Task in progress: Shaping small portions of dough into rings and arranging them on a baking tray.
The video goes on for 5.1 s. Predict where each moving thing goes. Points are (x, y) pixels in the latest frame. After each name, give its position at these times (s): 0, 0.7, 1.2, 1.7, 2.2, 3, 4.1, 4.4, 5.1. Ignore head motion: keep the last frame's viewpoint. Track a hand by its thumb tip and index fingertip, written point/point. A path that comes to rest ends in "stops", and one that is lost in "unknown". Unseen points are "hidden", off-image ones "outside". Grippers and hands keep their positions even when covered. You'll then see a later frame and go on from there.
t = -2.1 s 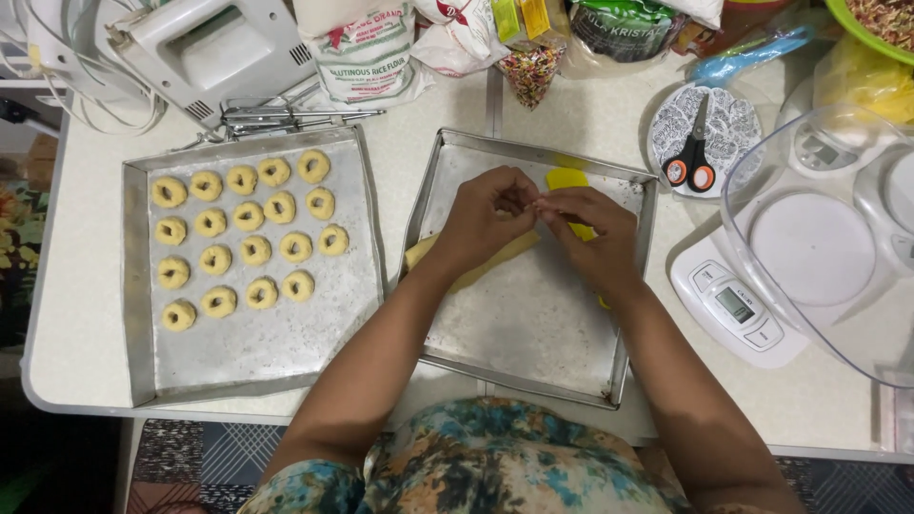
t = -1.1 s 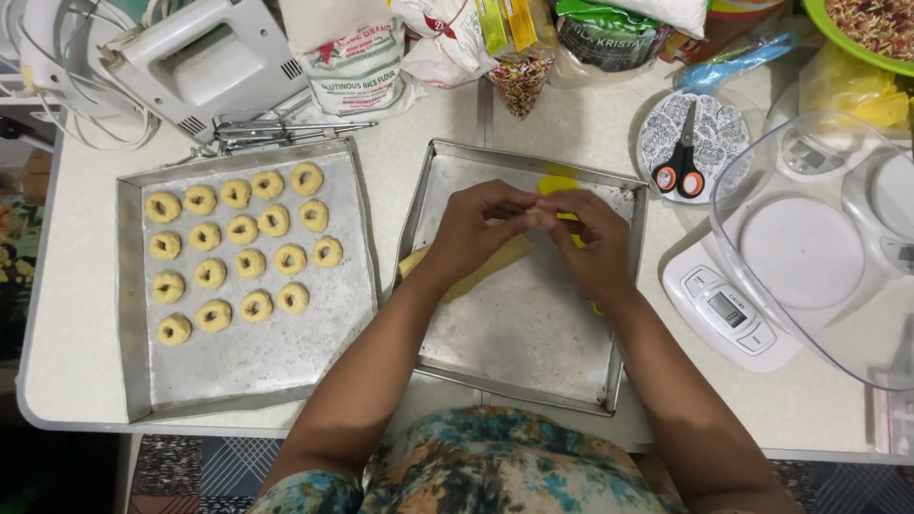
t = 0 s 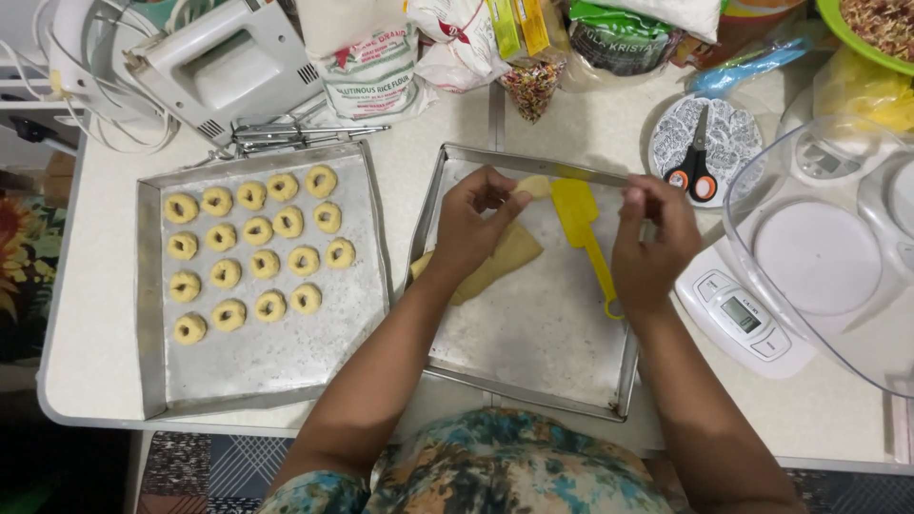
yellow plastic spatula: (586, 234) (586, 234) (586, 234) (574, 233) (555, 253) (529, 228) (581, 238) (569, 223) (569, 223)
small dough portion: (637, 200) (835, 231) (827, 252) stops
tiny dough scrap: hidden hidden hidden hidden hidden hidden (533, 227) (532, 224) (565, 200)
left hand: (528, 198)/(518, 189) (547, 219)/(547, 208) (511, 280)/(521, 227) (520, 250)/(505, 230) (518, 245)/(505, 233) (518, 246)/(507, 231) (521, 247)/(502, 228) (519, 248)/(500, 228) (548, 213)/(537, 186)
right hand: (640, 188)/(633, 179) (825, 224)/(837, 223) (618, 237)/(623, 211) (580, 241)/(589, 212) (566, 269)/(565, 266) (555, 264)/(546, 253) (598, 236)/(607, 214) (557, 238)/(528, 213) (568, 198)/(560, 187)

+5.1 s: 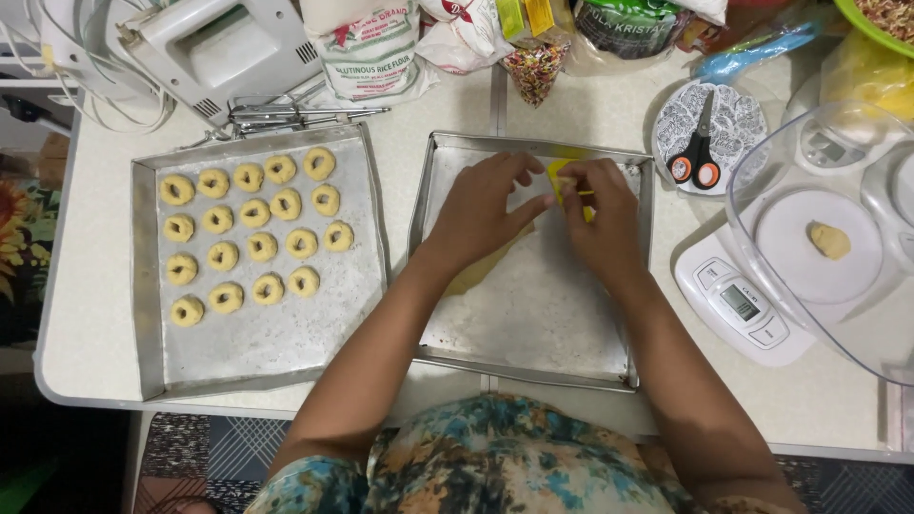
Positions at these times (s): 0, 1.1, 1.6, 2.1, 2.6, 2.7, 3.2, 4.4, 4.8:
small dough portion: (828, 240) (828, 240) (828, 240) (828, 240) (828, 240) (828, 240) (828, 240) (556, 196) (561, 203)
tiny dough scrap: (567, 187) hidden (853, 241) (853, 241) (853, 241) (853, 241) (853, 241) hidden hidden
left hand: (549, 199)/(539, 172) (533, 189)/(536, 186) (531, 190)/(535, 186) (538, 227)/(530, 210) (530, 230)/(522, 212) (531, 231)/(522, 211) (533, 230)/(529, 211) (536, 186)/(541, 177) (537, 184)/(541, 172)
right hand: (570, 185)/(562, 173) (911, 227)/(903, 217) (876, 222)/(880, 204) (579, 207)/(571, 199) (578, 207)/(572, 199) (578, 208)/(572, 199) (731, 172)/(722, 157) (546, 208)/(537, 176) (560, 195)/(551, 183)

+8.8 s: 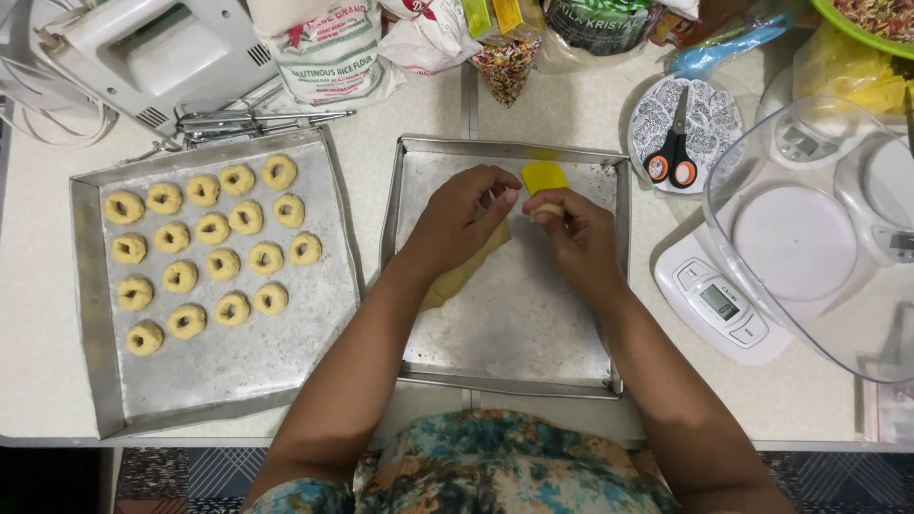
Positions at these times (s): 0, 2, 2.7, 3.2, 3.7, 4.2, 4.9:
right hand: (539, 205)/(527, 200) (539, 195)/(527, 186) (536, 196)/(525, 190) (538, 197)/(528, 189) (539, 206)/(533, 205) (529, 210)/(533, 183) (543, 201)/(541, 187)

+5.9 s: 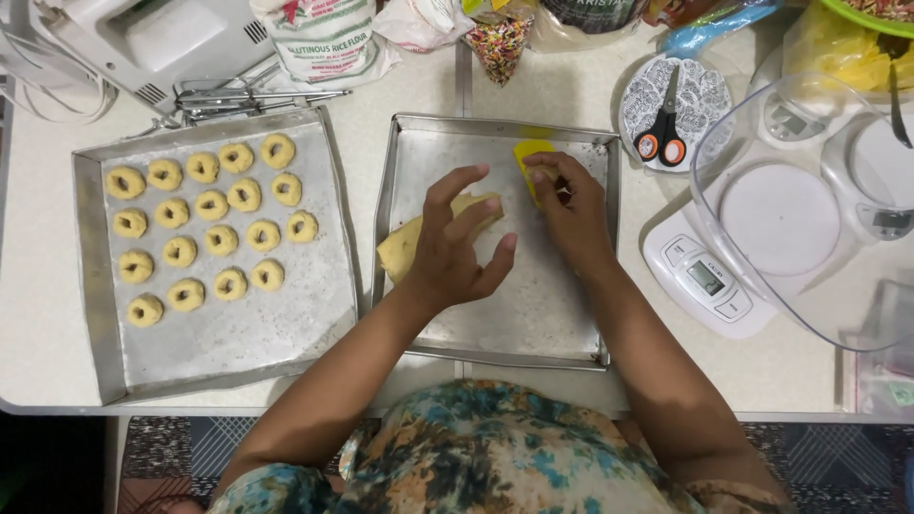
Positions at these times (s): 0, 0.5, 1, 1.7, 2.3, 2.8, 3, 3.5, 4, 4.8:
small dough portion: (544, 174) (554, 161) (547, 173) (532, 166) (536, 166) (526, 165) (528, 167) (523, 169) (518, 183) (507, 173)
left hand: (514, 237)/(500, 208) (506, 160)/(511, 146) (506, 164)/(512, 159) (504, 163)/(509, 161) (519, 175)/(514, 161) (524, 181)/(520, 153) (520, 185)/(519, 162) (523, 189)/(513, 171) (526, 197)/(507, 188) (514, 183)/(512, 148)
right hand: (538, 168)/(526, 160) (542, 157)/(545, 138) (539, 163)/(531, 159) (520, 177)/(524, 152) (533, 172)/(527, 160) (536, 167)/(533, 142) (537, 169)/(536, 154) (527, 174)/(523, 155) (521, 184)/(515, 172) (511, 191)/(506, 154)

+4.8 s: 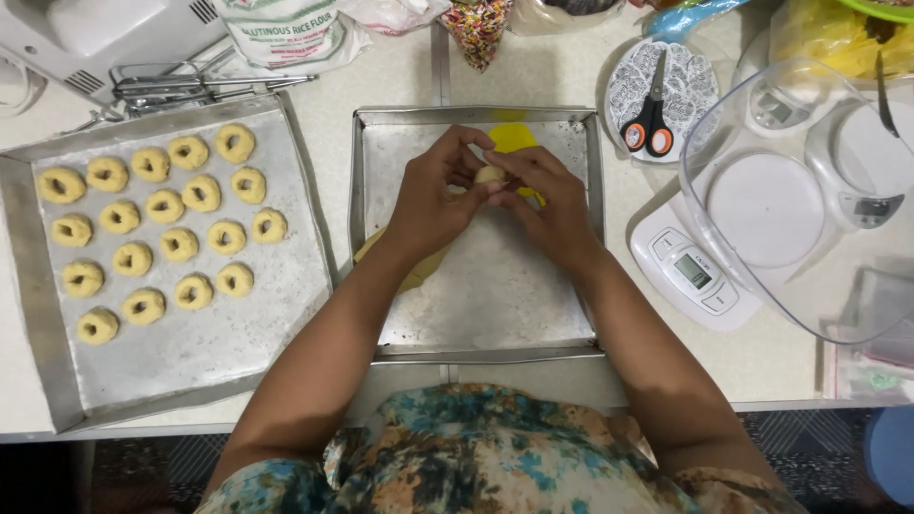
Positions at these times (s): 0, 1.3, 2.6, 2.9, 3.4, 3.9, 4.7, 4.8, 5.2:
small dough portion: (488, 177) (490, 188) (804, 208) (804, 208) (804, 208) (804, 208) (562, 173) (509, 175) (506, 190)
left hand: (496, 182)/(492, 145) (495, 180)/(492, 177) (491, 169)/(495, 165) (483, 162)/(490, 161) (483, 161)/(492, 162) (485, 166)/(494, 166) (501, 180)/(497, 155) (506, 194)/(496, 152) (509, 206)/(500, 181)
right hand: (492, 190)/(486, 152) (501, 182)/(500, 167) (625, 182)/(623, 177) (504, 181)/(502, 177) (512, 177)/(512, 176) (687, 124)/(684, 126) (552, 174)/(568, 141) (503, 182)/(511, 148) (500, 191)/(509, 183)

